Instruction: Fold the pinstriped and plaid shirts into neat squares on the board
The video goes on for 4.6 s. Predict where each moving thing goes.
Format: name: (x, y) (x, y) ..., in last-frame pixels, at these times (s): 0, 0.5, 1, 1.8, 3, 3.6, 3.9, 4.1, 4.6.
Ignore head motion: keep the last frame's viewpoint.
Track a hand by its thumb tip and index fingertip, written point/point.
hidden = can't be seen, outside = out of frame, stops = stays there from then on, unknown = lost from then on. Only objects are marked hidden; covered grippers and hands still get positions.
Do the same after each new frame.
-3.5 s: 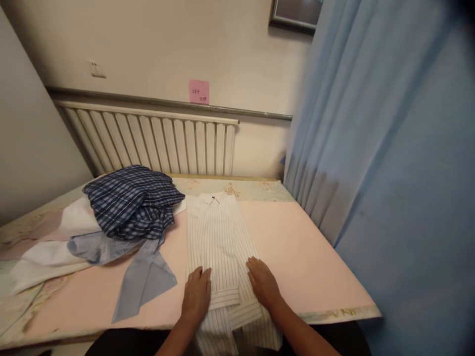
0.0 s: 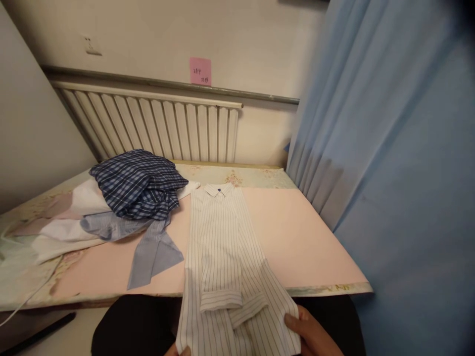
white pinstriped shirt: (226, 262) (225, 263) (227, 265) (226, 264) (223, 246) (222, 232) stops
right hand: (288, 315)/(270, 305) (283, 318)/(268, 309) (284, 328)/(266, 320) (283, 327)/(266, 321) (262, 245)/(256, 239) (267, 243)/(266, 241) (266, 247)/(262, 242) (263, 247)/(259, 240) (262, 253)/(258, 242)

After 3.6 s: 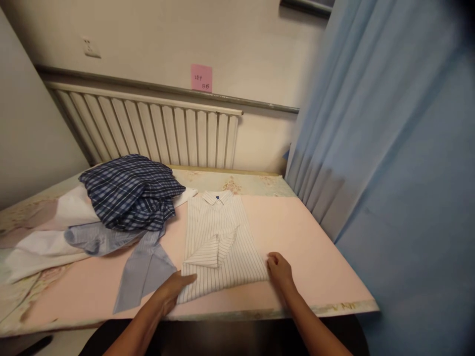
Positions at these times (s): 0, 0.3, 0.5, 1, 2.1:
left hand: (200, 272)/(201, 271) (198, 275)/(198, 273) (198, 274)/(198, 272) (199, 275)/(198, 273) (202, 255)/(204, 254)
right hand: (269, 257)/(267, 255) (268, 263)/(264, 256) (265, 262)/(260, 254) (264, 268)/(259, 255) (256, 247)/(253, 239)

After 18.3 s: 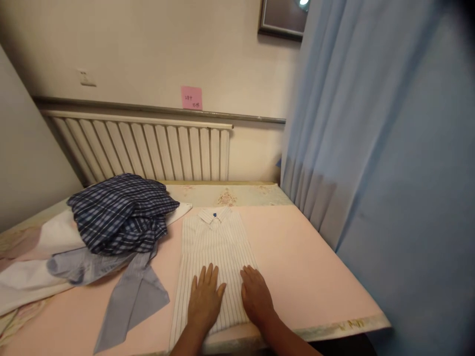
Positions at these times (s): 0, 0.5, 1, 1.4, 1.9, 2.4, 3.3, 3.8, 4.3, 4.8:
left hand: (222, 285)/(217, 268) (205, 283)/(200, 268) (196, 294)/(194, 278) (193, 295)/(193, 280) stops

